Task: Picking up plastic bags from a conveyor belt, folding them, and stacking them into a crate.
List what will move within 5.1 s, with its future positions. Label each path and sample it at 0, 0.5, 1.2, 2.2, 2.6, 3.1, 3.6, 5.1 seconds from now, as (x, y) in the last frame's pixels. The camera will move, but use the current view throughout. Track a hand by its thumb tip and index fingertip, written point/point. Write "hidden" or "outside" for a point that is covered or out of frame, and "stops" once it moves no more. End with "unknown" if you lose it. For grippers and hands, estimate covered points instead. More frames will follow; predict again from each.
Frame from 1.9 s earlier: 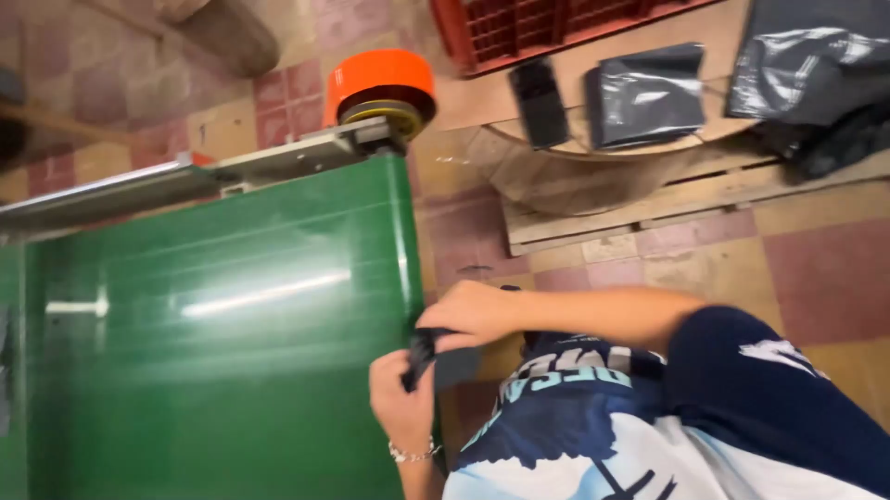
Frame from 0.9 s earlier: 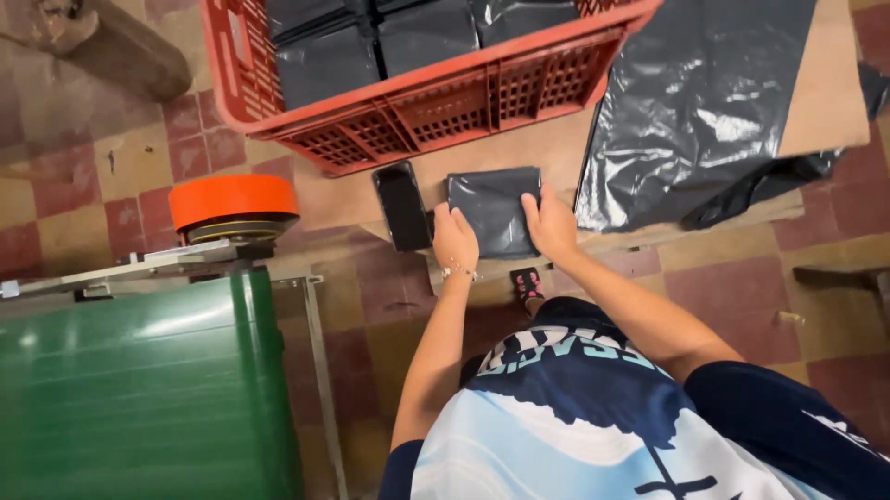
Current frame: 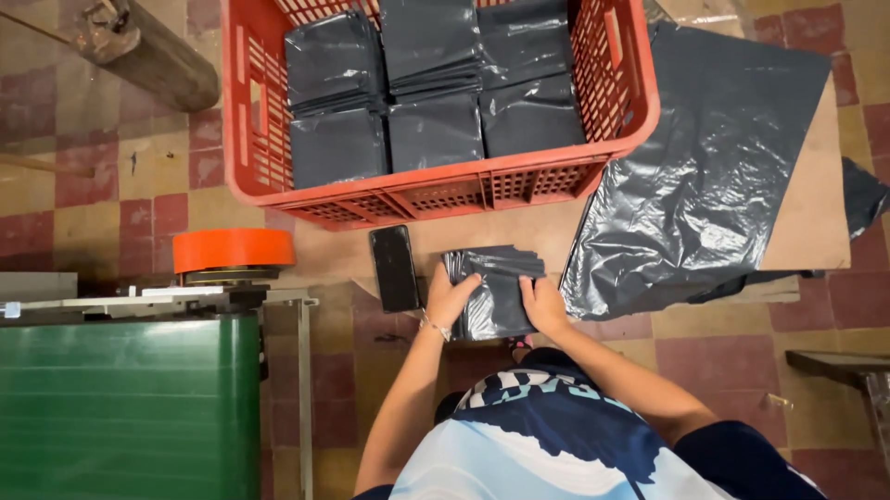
folded black plastic bags: (492, 299) (484, 323) hidden hidden hidden hidden hidden hidden
stack of folded black plastic bags: (492, 289) (482, 282) (522, 4) (443, 31) hidden hidden hidden hidden
left hand: (482, 277)/(462, 268) (437, 275)/(411, 232) (489, 27)/(482, 24) (451, 123)/(449, 74) (370, 475)/(363, 463) outside outside outside
right hand: (521, 275)/(530, 291) (514, 292)/(521, 209) outside outside (349, 318)/(346, 304) outside outside/(201, 484) (25, 412)/(22, 395)

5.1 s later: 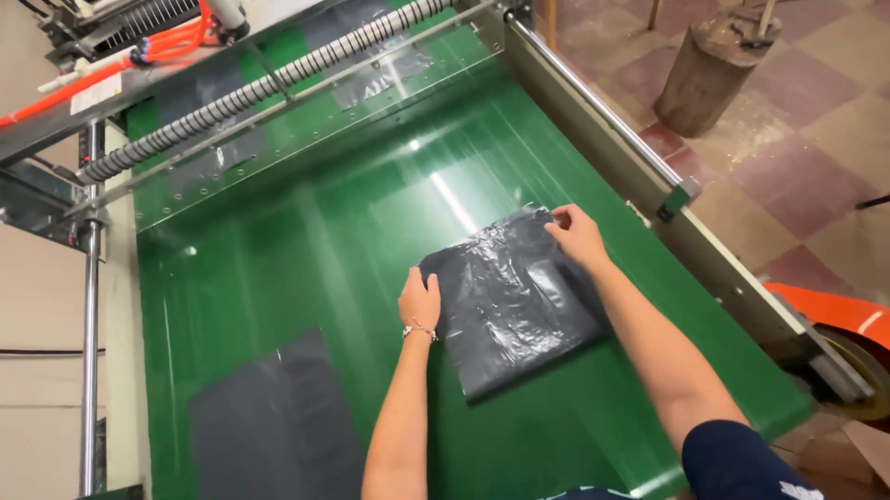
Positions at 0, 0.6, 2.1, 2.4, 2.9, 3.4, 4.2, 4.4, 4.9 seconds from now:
black plastic bag: (517, 301) (500, 294) (522, 347) (526, 339) (523, 367) stops
black plastic bag: (275, 428) (275, 428) (275, 428) (275, 428) (275, 428) (275, 428) (288, 496) outside (285, 446)
left hand: (433, 275)/(422, 272) (468, 290)/(454, 290) (502, 410)/(474, 361) (501, 410)/(492, 412) (488, 376)/(480, 386) (492, 377)/(470, 374) outside outside outside
right hand: (545, 228)/(554, 215) (524, 228)/(531, 221) (551, 290)/(560, 255) (518, 415)/(498, 384) (558, 371)/(553, 374) (576, 410)/(579, 386) outside outside (316, 434)/(317, 429)

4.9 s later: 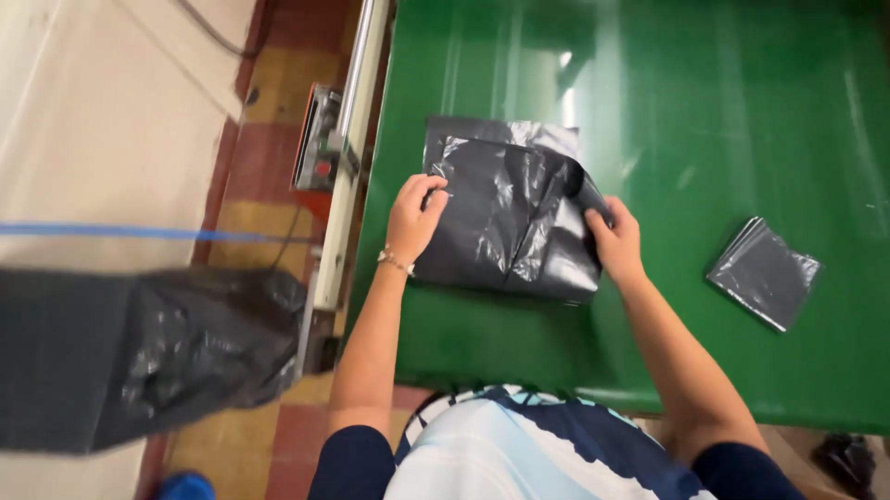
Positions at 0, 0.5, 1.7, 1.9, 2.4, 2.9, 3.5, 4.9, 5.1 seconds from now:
black plastic bag: (503, 211) (509, 200) (501, 190) (501, 192) (498, 202) (485, 228) (512, 255) (746, 254) (728, 262)
left hand: (444, 192)/(447, 184) (452, 170)/(437, 141) (420, 248)/(407, 242) (477, 228)/(475, 213) (457, 177)/(468, 181) (404, 198)/(398, 191) (489, 304)/(472, 301) (757, 237)/(738, 233) (742, 244)/(727, 241)
right hand: (588, 211)/(589, 208) (566, 136)/(582, 140) (574, 241)/(590, 237) (573, 167)/(590, 143) (552, 148)/(559, 132) (570, 262)/(565, 246) (481, 313)/(475, 305) (815, 277)/(862, 260) (797, 278)/(838, 260)

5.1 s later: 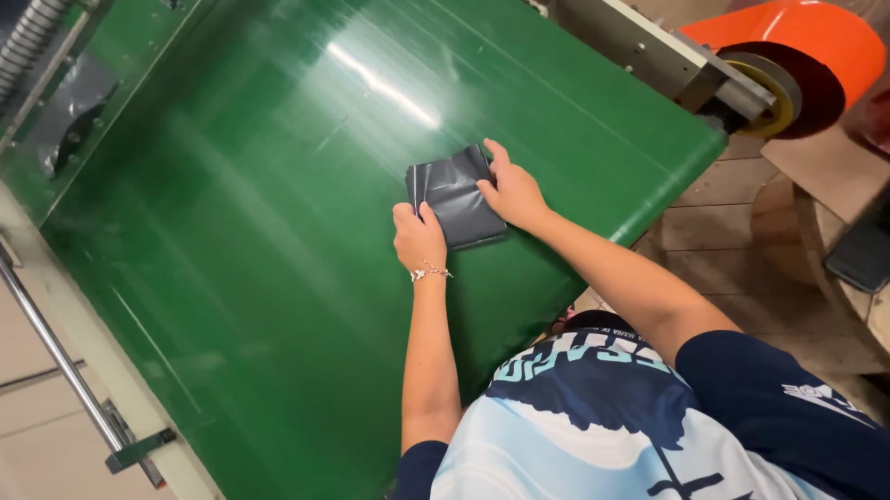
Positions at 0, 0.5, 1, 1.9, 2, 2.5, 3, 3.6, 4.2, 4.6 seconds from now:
black plastic bag: (456, 199) (458, 204) (500, 364) outside outside outside outside hidden hidden hidden
left hand: (423, 205)/(415, 213) (422, 208)/(408, 202) (466, 339)/(460, 336) (784, 448)/(771, 432) (829, 448)/(819, 429) outside (851, 409)/(833, 362) (589, 460)/(575, 443) (456, 467)/(443, 441) (451, 461)/(445, 443)
right hand: (480, 188)/(488, 144) (479, 199)/(490, 145) (502, 344)/(481, 311) outside outside outside outside (665, 320)/(666, 311) (502, 347)/(499, 333) (512, 330)/(511, 316)

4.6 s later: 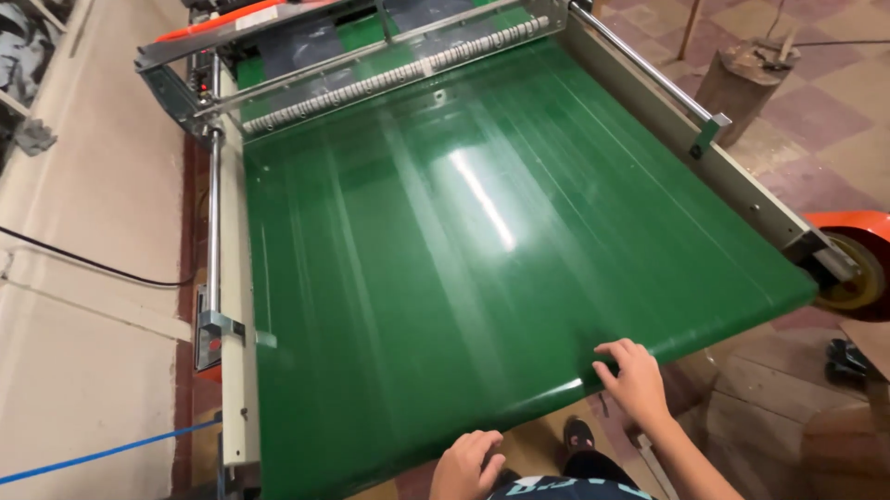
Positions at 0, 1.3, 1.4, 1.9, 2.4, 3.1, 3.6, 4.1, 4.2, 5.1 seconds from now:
black plastic bag: (428, 11) (428, 11) (428, 11) (595, 255) (588, 214) (558, 223) (571, 214) (582, 238) stops
left hand: (500, 457)/(499, 439) (592, 396)/(595, 364) (598, 391)/(603, 359) (631, 380)/(624, 385) (561, 250)/(549, 243) (498, 198)/(490, 202) (503, 208)/(527, 217) (505, 254)/(502, 251) (514, 254)/(500, 252) (566, 289)/(549, 268)
right hand: (597, 364)/(598, 354) (711, 309)/(722, 297) (715, 306)/(732, 294) (719, 328)/(748, 338) (701, 175)/(679, 194) (567, 179)/(587, 155) (589, 165)/(596, 157) (644, 229)/(639, 222) (648, 231)/(641, 223) (598, 237)/(593, 209)

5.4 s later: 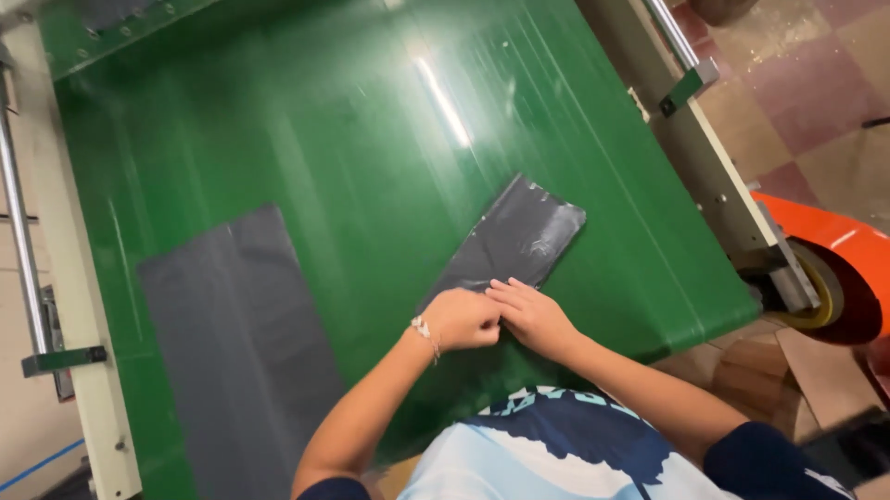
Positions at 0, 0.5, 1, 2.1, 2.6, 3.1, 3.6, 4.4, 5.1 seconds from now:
black plastic bag: (512, 247) (527, 231) (515, 238) stops
black plastic bag: (243, 358) (243, 358) (243, 358) (252, 317) (296, 281) (292, 279) (292, 317) (276, 324) (309, 319)
left hand: (499, 329)/(485, 326) (485, 228)/(474, 234) (434, 305)/(415, 290) (49, 431)/(104, 401) (188, 301)/(166, 287) (180, 309)/(175, 304) (149, 350)/(165, 337) (204, 411)/(165, 367) (190, 341)/(233, 353)
right hand: (500, 318)/(486, 305) (552, 245)/(548, 249) (524, 313)/(519, 304) (288, 344)/(292, 343) (250, 230)/(275, 213) (267, 228)/(279, 206) (287, 342)/(269, 347) (261, 325)/(263, 280) (300, 367)/(293, 363)

